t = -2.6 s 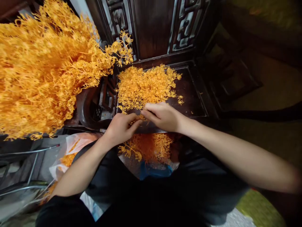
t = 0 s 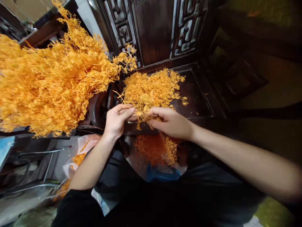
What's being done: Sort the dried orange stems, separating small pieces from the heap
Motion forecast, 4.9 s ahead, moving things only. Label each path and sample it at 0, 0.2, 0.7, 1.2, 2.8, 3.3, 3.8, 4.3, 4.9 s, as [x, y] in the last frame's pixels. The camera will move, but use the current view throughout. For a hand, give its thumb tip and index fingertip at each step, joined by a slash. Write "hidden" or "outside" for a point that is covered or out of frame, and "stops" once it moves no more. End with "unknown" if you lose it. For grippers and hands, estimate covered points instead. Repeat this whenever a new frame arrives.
branched orange dried stem: [138, 111] [135, 109] [130, 108] [143, 121] [138, 123] [137, 124] [124, 128] [130, 122] [132, 119]
left hand: [138, 109]/[133, 107] [138, 109]/[132, 107] [127, 103]/[121, 104] [140, 125]/[136, 124] [136, 123]/[133, 119] [139, 122]/[138, 121] [128, 118]/[125, 115] [127, 113]/[125, 110] [128, 107]/[127, 105]
right hand: [148, 122]/[144, 122] [141, 130]/[143, 131] [139, 157]/[142, 162] [140, 117]/[138, 111] [153, 116]/[147, 115] [133, 119]/[151, 121] [160, 83]/[170, 94] [155, 89]/[153, 84] [160, 73]/[155, 88]

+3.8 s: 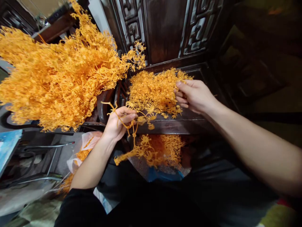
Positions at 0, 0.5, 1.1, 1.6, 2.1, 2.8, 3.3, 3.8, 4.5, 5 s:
branched orange dried stem: [133, 126] [138, 120] [139, 117] [142, 115] [137, 119] [139, 118] [135, 124] [142, 124] [141, 120] [139, 121]
left hand: [138, 116]/[134, 113] [137, 110]/[134, 108] [137, 105]/[135, 103] [140, 106]/[137, 104] [144, 111]/[141, 109] [141, 105]/[139, 102] [144, 116]/[142, 114] [149, 120]/[146, 118] [141, 114]/[144, 103] [136, 106]/[134, 107]
right hand: [172, 82]/[182, 94] [164, 88]/[162, 82] [171, 72]/[164, 87] [154, 99]/[154, 104] unknown

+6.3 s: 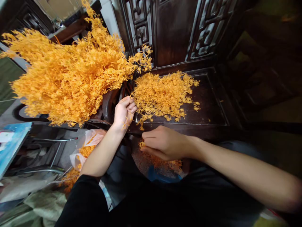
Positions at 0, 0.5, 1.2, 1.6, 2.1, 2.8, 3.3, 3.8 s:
branched orange dried stem: [139, 108] [141, 117] [136, 115] [146, 115] [145, 117] [150, 117] [146, 117] [146, 119]
left hand: [133, 99]/[129, 101] [135, 98]/[132, 102] [127, 97]/[128, 99] [141, 105]/[141, 109] [150, 108]/[145, 108] [146, 102]/[152, 112] [150, 108]/[148, 115] [149, 123]/[148, 124]
right hand: [142, 143]/[153, 146] [167, 89]/[164, 88] [143, 116]/[143, 116] [150, 104]/[149, 103] [150, 106]/[151, 99] [149, 112]/[155, 106] [155, 109]/[152, 108] [158, 111]/[154, 113]

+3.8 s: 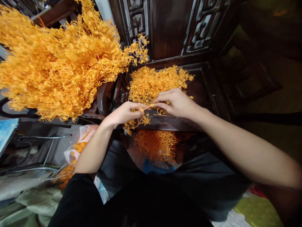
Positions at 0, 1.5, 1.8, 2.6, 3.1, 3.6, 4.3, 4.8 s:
branched orange dried stem: [143, 112] [145, 111] [141, 111] [135, 119] [137, 112] [138, 128] [128, 121] [131, 116]
right hand: [155, 104]/[151, 106] [147, 103]/[151, 113] [141, 113]/[146, 115] [167, 83]/[163, 84] [168, 67]/[164, 75] [147, 115]/[148, 117] [175, 72]/[177, 78] [166, 77]/[164, 77]

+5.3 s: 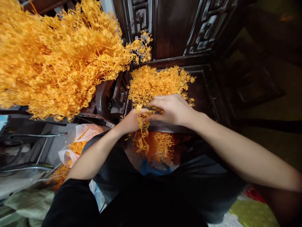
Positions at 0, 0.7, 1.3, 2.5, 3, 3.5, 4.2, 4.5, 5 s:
branched orange dried stem: [142, 124] [152, 106] [135, 110] [146, 123] [144, 123] [145, 127] [148, 124] [140, 132] [157, 131]
left hand: [154, 118]/[151, 120] [156, 110]/[148, 119] [145, 109]/[139, 116] [150, 124]/[141, 129] [150, 128]/[143, 133] [148, 131]/[142, 136] [155, 121]/[147, 129] [149, 117]/[143, 129] [155, 149]/[158, 128]
right hand: [145, 118]/[148, 109] [162, 102]/[166, 104] [175, 81]/[177, 81] [186, 76]/[186, 77] [147, 120]/[146, 117] [154, 101]/[154, 102] [155, 112]/[147, 111] [179, 76]/[180, 80] [168, 85]/[170, 89]

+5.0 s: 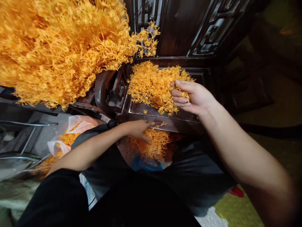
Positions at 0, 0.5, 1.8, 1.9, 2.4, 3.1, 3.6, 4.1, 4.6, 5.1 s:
small bunch of orange florets: [182, 93] [201, 76] [161, 113] [158, 109] [160, 104] [164, 112] [155, 114] [164, 115] hidden hidden
small orange dried sprig: hidden [149, 116] [140, 105] [137, 103] [139, 102] [137, 110] [139, 111] [136, 106] [142, 114] [136, 107]
left hand: [151, 145]/[155, 125] [160, 109]/[155, 114] [151, 106]/[142, 109] [147, 102]/[138, 106] [143, 100]/[141, 102] [151, 110]/[140, 110] [154, 107]/[141, 108] [148, 102]/[139, 103] [149, 109]/[147, 111] [144, 106]/[140, 103]
right hand: [173, 80]/[173, 85] [192, 67]/[194, 74] [152, 107]/[154, 112] [153, 108]/[154, 112] [153, 106]/[159, 111] [159, 108]/[153, 108] [142, 117]/[141, 118] [152, 113]/[151, 117] [147, 120]/[161, 125] [143, 130]/[148, 137]

